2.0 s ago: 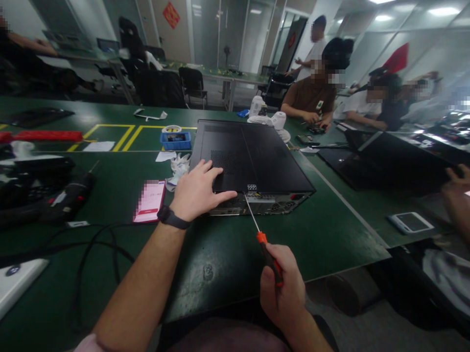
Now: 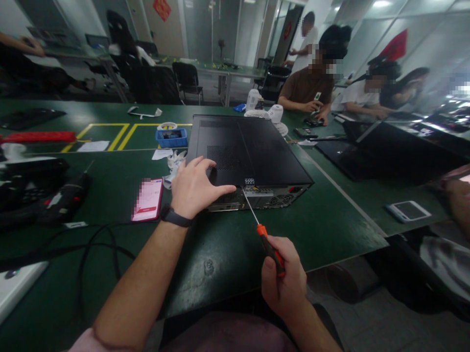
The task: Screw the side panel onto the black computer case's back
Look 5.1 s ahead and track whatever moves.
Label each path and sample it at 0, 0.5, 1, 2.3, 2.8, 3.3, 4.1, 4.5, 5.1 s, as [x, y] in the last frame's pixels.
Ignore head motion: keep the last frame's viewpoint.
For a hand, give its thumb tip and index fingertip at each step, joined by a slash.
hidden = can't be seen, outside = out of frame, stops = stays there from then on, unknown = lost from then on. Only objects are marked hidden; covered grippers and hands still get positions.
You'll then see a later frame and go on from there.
orange and black screwdriver: [262, 232] [263, 231] [263, 231] [263, 231] [265, 232] [280, 225] [318, 162] [319, 161] [322, 159]
left hand: [232, 186]/[214, 168] [232, 186]/[216, 168] [232, 186]/[216, 169] [230, 185]/[212, 162] [230, 184]/[211, 162] [230, 184]/[212, 162] [214, 169]/[197, 154] [211, 167]/[196, 156] [210, 167]/[196, 155]
right hand: [268, 259]/[268, 239] [268, 259]/[269, 238] [269, 259]/[270, 238] [269, 258]/[270, 238] [271, 259]/[272, 239] [284, 245]/[292, 234] [314, 170]/[316, 178] [310, 174]/[314, 178] [310, 175]/[312, 181]

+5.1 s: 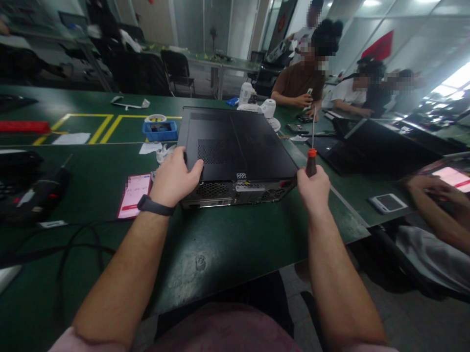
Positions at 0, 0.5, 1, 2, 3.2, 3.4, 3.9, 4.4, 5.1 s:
orange and black screwdriver: [312, 154] [310, 162] [325, 162] [322, 166] [330, 169] stops
black computer case with side panel: [238, 151] [234, 154] [242, 157] stops
left hand: [201, 160]/[186, 149] [196, 161]/[181, 151] [203, 164]/[190, 157] stops
right hand: [301, 169]/[303, 175] [300, 175]/[303, 181] [310, 174]/[312, 180] [309, 180]/[311, 186] [315, 179]/[318, 188] stops

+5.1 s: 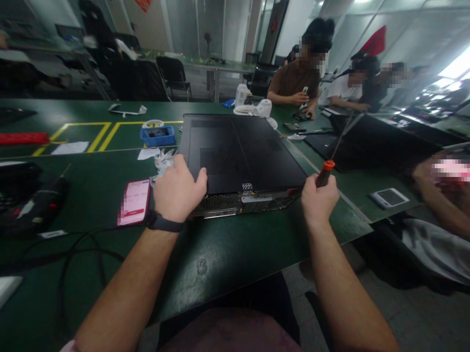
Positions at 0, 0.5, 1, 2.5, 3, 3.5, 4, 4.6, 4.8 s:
orange and black screwdriver: [329, 165] [330, 166] [336, 204] [272, 238] [264, 242] [259, 243] [258, 244] [259, 243] [260, 241]
left hand: [202, 169]/[184, 162] [202, 169]/[184, 160] [206, 172]/[189, 163] [235, 195]/[237, 180] stops
right hand: [314, 176]/[317, 183] [314, 176]/[317, 183] [309, 209]/[308, 203] [277, 253]/[283, 248] [267, 262]/[270, 251] [262, 269]/[265, 257] [261, 268]/[262, 260] [262, 271]/[266, 257] [265, 267]/[269, 253]

